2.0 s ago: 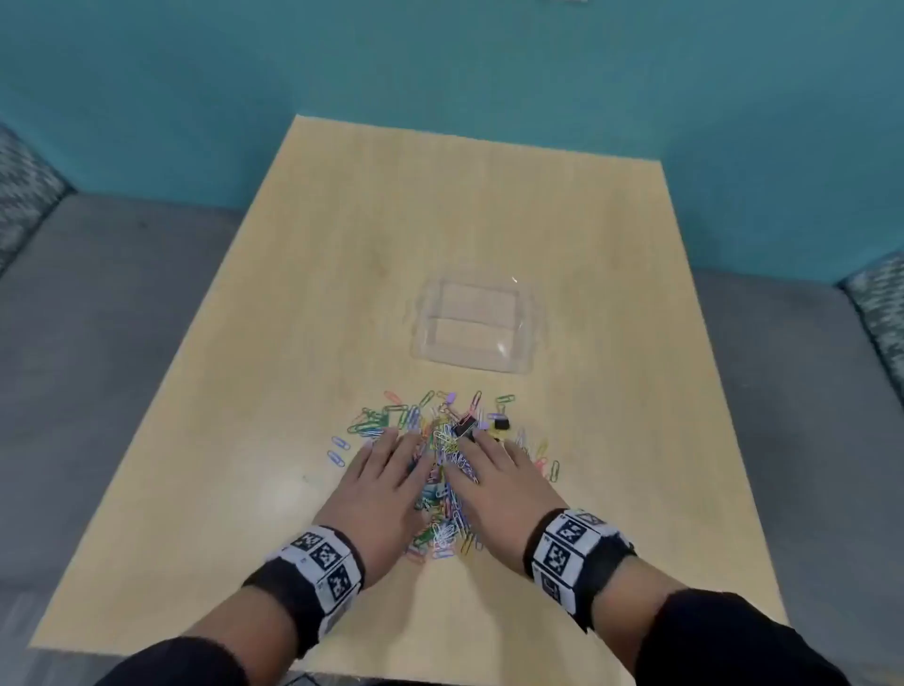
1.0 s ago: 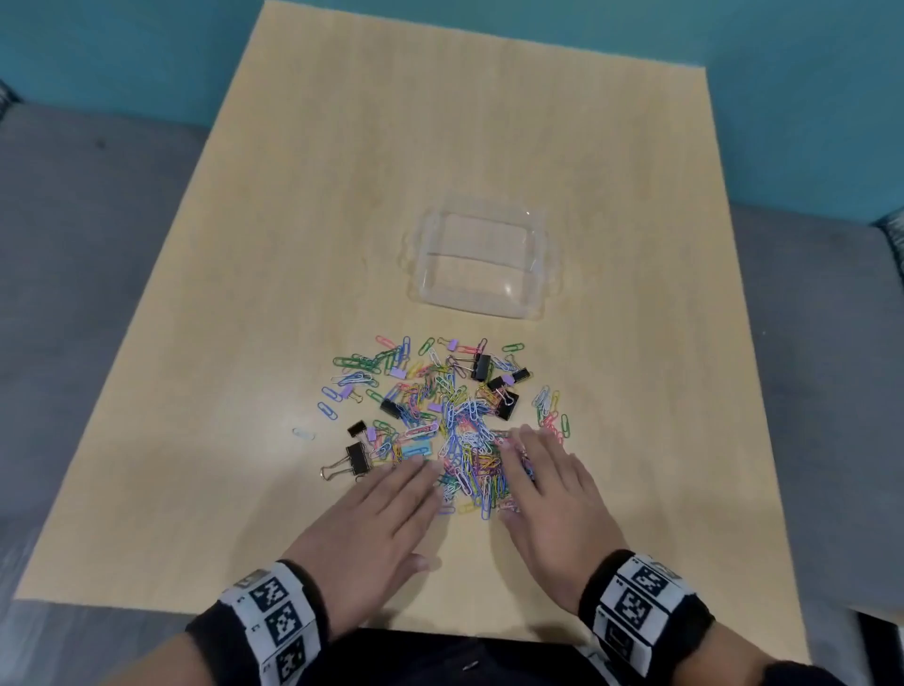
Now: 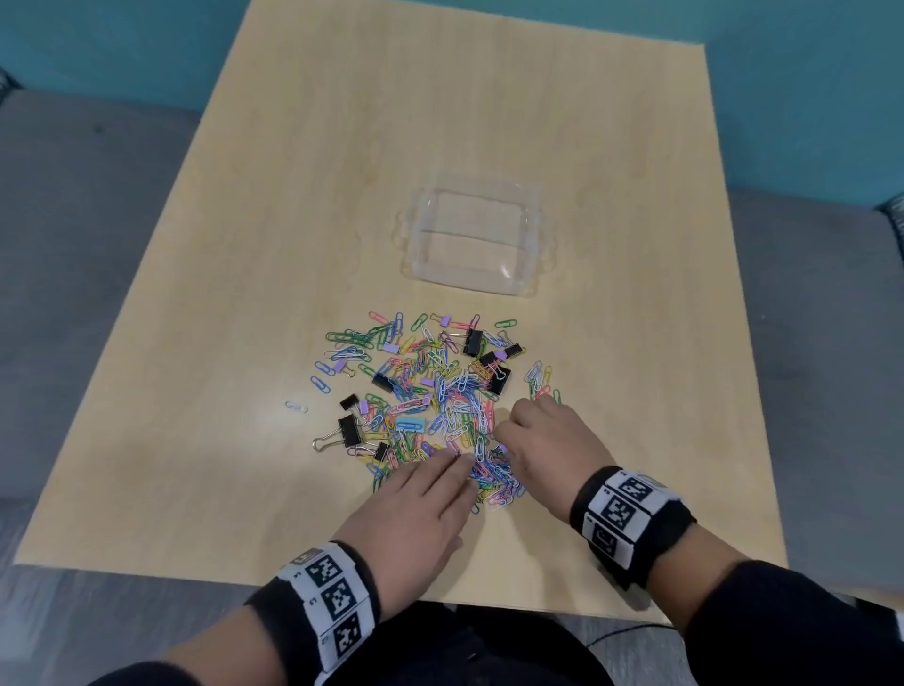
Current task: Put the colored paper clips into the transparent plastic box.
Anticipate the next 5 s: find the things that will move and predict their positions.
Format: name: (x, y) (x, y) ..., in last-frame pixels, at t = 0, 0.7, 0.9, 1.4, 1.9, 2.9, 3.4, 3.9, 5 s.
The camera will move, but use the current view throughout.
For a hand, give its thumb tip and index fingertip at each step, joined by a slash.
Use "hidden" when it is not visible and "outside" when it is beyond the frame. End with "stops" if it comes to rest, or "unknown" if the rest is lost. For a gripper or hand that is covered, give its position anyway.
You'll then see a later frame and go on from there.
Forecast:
pile of colored paper clips: (445, 407) (446, 419) (446, 419) (444, 412) (437, 412) (441, 433) (439, 401) (439, 392) (447, 425)
small bunch of colored paper clips: hidden hidden hidden hidden hidden hidden hidden (460, 448) (472, 256)
small purple binder clip: hidden (558, 368) (566, 347) stops
left hand: (454, 545)/(462, 485) (408, 530)/(417, 494) (410, 526)/(420, 488) (435, 551)/(442, 479) (427, 526)/(419, 467) (379, 562)/(390, 504) (427, 512)/(442, 457) (403, 499)/(428, 487) (440, 221)/(440, 209)
right hand: (519, 459)/(511, 449) (561, 369)/(561, 366) (571, 384)/(566, 364) (483, 463)/(500, 410) (462, 506)/(455, 446) (489, 516)/(498, 444) (483, 489)/(468, 439) (519, 513)/(487, 472) (497, 237)/(498, 227)

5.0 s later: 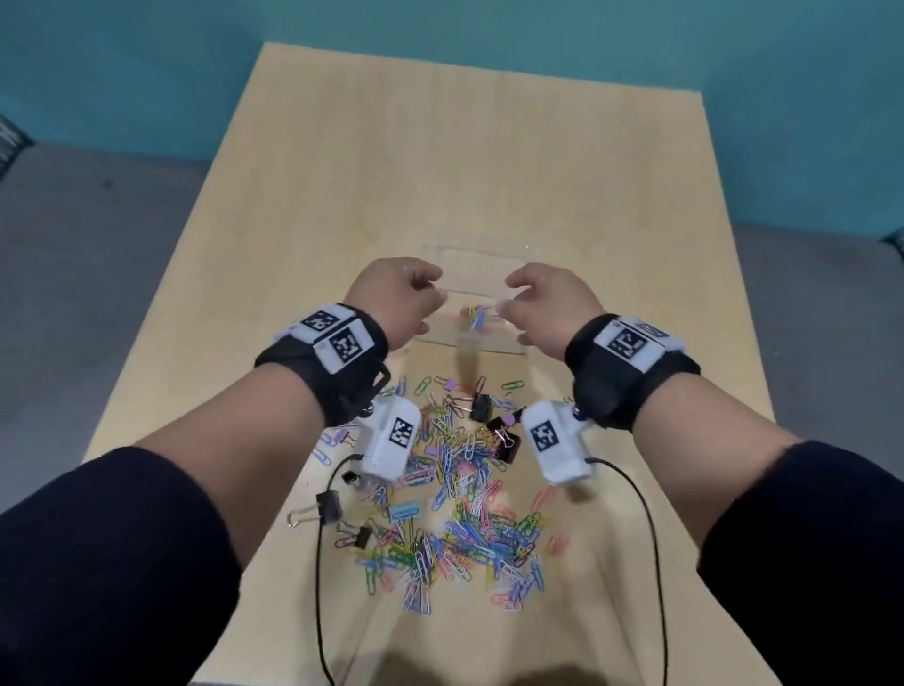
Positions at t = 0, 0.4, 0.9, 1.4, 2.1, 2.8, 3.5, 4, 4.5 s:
pile of colored paper clips: (459, 502) (459, 502) (448, 496) (450, 501) (448, 506) (448, 506) (448, 508) (446, 481) (444, 466)
blue paper clip: hidden hidden hidden hidden (312, 440) (290, 448) stops
left hand: (442, 291)/(442, 276) (296, 419)/(327, 383) (343, 423)/(401, 384) (283, 455)/(343, 410) (264, 508)/(293, 457) (254, 526)/(289, 473) (383, 682)/(356, 590) (469, 631)/(465, 544) (457, 591)/(462, 538)
right hand: (501, 305)/(502, 292) (544, 506)/(533, 488) (534, 577)/(531, 589) (542, 598)/(530, 588) (542, 608)/(542, 622) (550, 610)/(539, 609) (491, 609)/(505, 514) (491, 569)/(487, 507) (515, 582)/(494, 540)

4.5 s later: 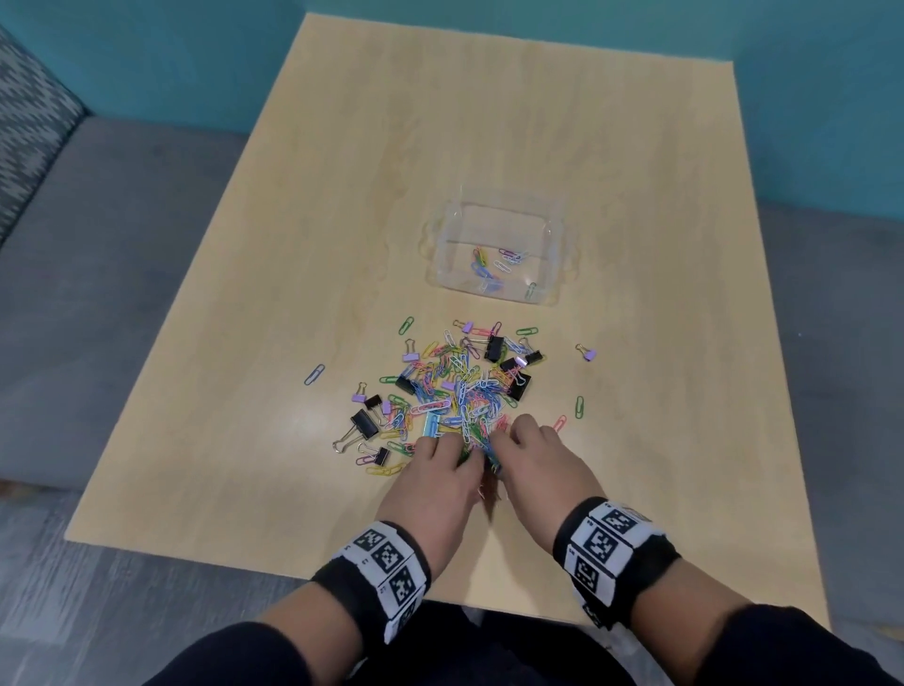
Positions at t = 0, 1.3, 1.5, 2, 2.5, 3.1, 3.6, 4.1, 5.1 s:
pile of colored paper clips: (459, 399) (484, 427) (484, 427) (468, 416) (461, 393) (479, 402) (479, 402) (479, 402) (467, 405)
small bunch of colored paper clips: (484, 453) (489, 265) (496, 248) (494, 262) (494, 262) (494, 262) hidden hidden hidden
small bunch of colored paper clips: hidden hidden hidden hidden (492, 446) (489, 438) (496, 251) (496, 261) (496, 261)
left hand: (466, 510)/(474, 463) (463, 272)/(465, 266) (479, 238)/(481, 228) (445, 526)/(461, 439) (446, 477)/(482, 440) (460, 426)/(465, 423) (477, 231)/(483, 224) (418, 528)/(430, 478) (454, 465)/(456, 471)
right hand: (521, 504)/(503, 465) (526, 274)/(524, 269) (519, 240)/(511, 232) (514, 532)/(524, 432) (528, 481)/(504, 459) (510, 443)/(517, 439) (511, 237)/(516, 234) (547, 522)/(543, 429) (524, 458)/(521, 454)

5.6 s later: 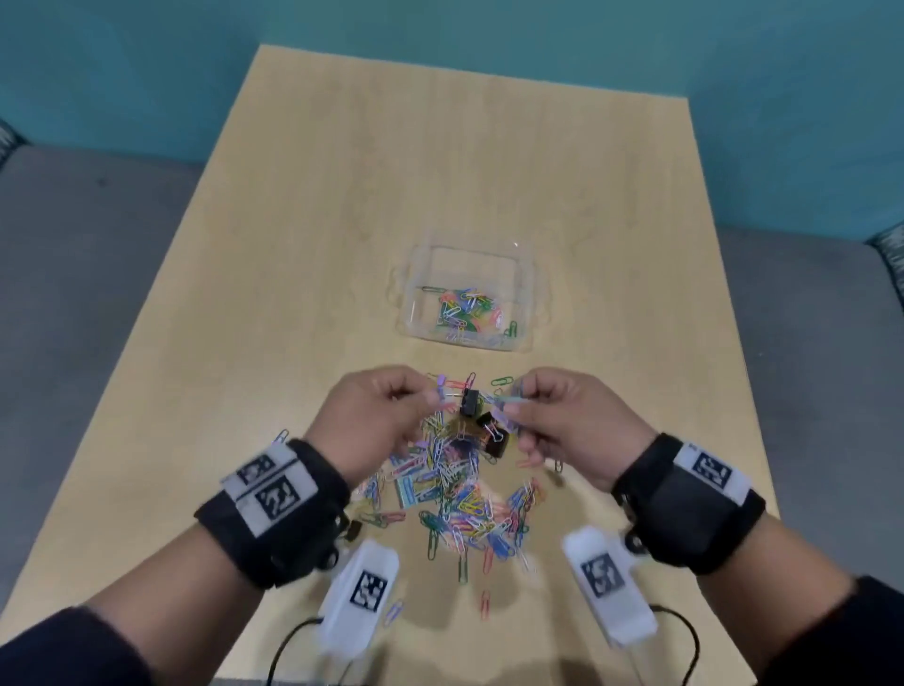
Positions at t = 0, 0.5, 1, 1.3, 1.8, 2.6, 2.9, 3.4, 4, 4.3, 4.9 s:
small bunch of colored paper clips: (473, 399) (464, 307) (464, 307) (464, 307) hidden hidden hidden hidden hidden hidden hidden
large black binder clip: (333, 494) (333, 494) (332, 496) (331, 497) (330, 499) hidden hidden (287, 486) (282, 499) stops
small black binder clip: hidden hidden hidden hidden (342, 468) (319, 458) (315, 457) (308, 454) (277, 435) stops
small black binder clip: (352, 530) (352, 530) (352, 530) (352, 530) (352, 530) (352, 530) (352, 530) (352, 530) (336, 516) (326, 506) (293, 513)
small purple binder clip: (357, 473) (357, 473) (357, 473) (357, 473) (357, 473) (357, 473) (357, 473) (334, 473) (302, 459) stops
blue paper clip: (281, 436) (281, 436) (281, 436) (281, 436) (281, 436) (281, 436) (281, 436) (279, 436) (253, 428) (253, 428) hidden
left hand: (434, 401)/(434, 407) (393, 290)/(406, 284) (391, 431)/(394, 385) (350, 458)/(362, 420) (293, 496)/(331, 475) (291, 505)/(322, 469) (296, 520)/(339, 472) (266, 519)/(327, 474) (317, 560)/(349, 528) (318, 525)/(344, 493) (224, 463)/(249, 412)
right hand: (503, 415)/(513, 415) (499, 313)/(504, 300) (512, 532)/(511, 527) (506, 547)/(507, 543) (508, 586)/(503, 577) (509, 595)/(490, 568) (508, 594)/(491, 564) (510, 590)/(494, 565) (508, 589)/(495, 569) (508, 590)/(495, 581) (509, 595)/(509, 607)

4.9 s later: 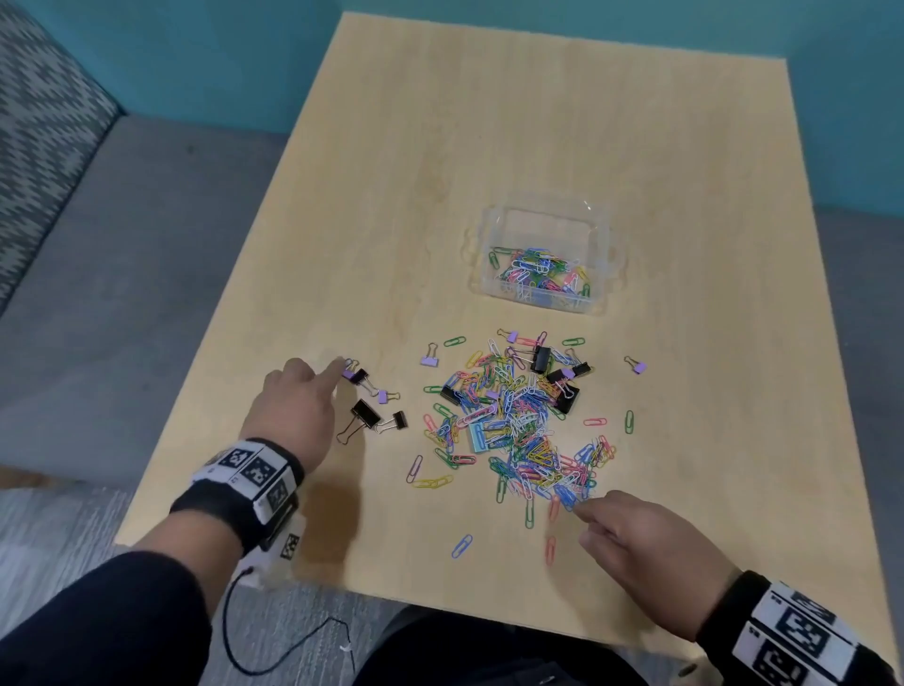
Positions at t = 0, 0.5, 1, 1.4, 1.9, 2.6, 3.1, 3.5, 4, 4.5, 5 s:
large black binder clip: (366, 413) (366, 413) (366, 413) (366, 413) (366, 413) (359, 405) (349, 403) stops
light blue binder clip: (477, 437) (477, 437) (477, 437) hidden hidden (382, 444) (375, 432) stops
medium black binder clip: (451, 395) (451, 395) (451, 395) (451, 395) (451, 395) (451, 395) (451, 395) (451, 394) (433, 401) stops
left hand: (313, 396)/(334, 354) (367, 541)/(380, 488) (468, 492)/(448, 435) (482, 506)/(475, 456) (475, 477)/(475, 449) (384, 450)/(376, 445) (500, 499)/(482, 429) (469, 466)/(464, 433) (438, 480)/(448, 458) (434, 486)/(452, 464) (440, 487)/(457, 465)
right hand: (582, 537)/(581, 548) (587, 539)/(571, 524) (585, 550)/(573, 536) (587, 559)/(575, 545) (593, 564)/(581, 548) (590, 545)/(579, 534) (578, 550)/(568, 538) (582, 555)/(568, 532) (596, 563)/(576, 538) (586, 551)/(572, 529) (593, 549)/(577, 526)

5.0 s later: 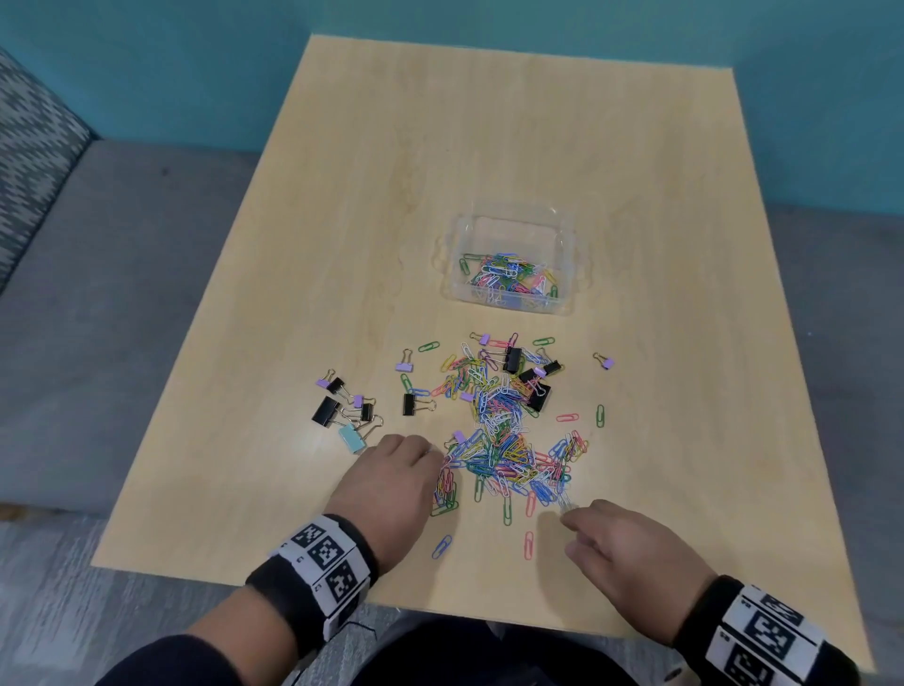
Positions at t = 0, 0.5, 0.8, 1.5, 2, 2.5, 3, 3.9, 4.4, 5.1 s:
pile of colored paper clips: (499, 430) (499, 430) (499, 430) (499, 430) (499, 430) (499, 430) (499, 430) (509, 435) (519, 450) (508, 453)
medium black binder clip: (410, 405) (410, 405) (410, 405) (410, 405) (409, 403) hidden hidden (382, 414) stops
small purple binder clip: (404, 365) (404, 365) (404, 365) (404, 365) (404, 365) (403, 363) (370, 368) stops
small purple binder clip: (458, 437) (435, 426) (381, 431) stops
small purple binder clip: (466, 397) (466, 397) (466, 397) (457, 411) (425, 426) (392, 441) (392, 441) (392, 441) (392, 441) hidden
left hand: (417, 489)/(435, 467) (409, 447)/(433, 413) (374, 469)/(395, 429) (427, 451)/(457, 404) (368, 450)/(411, 388) (369, 408)/(405, 356) (436, 428)/(427, 382) (481, 430)/(474, 381) (492, 444)/(489, 394) (482, 423)/(482, 383)
right hand: (567, 540)/(552, 520) (567, 541)/(553, 522) (567, 540)/(553, 521) (576, 553)/(563, 537) (565, 547)/(554, 530) (569, 543)/(557, 526) (569, 539)/(556, 520) (591, 545)/(575, 521) (574, 511)/(559, 478) (556, 469)/(548, 424)

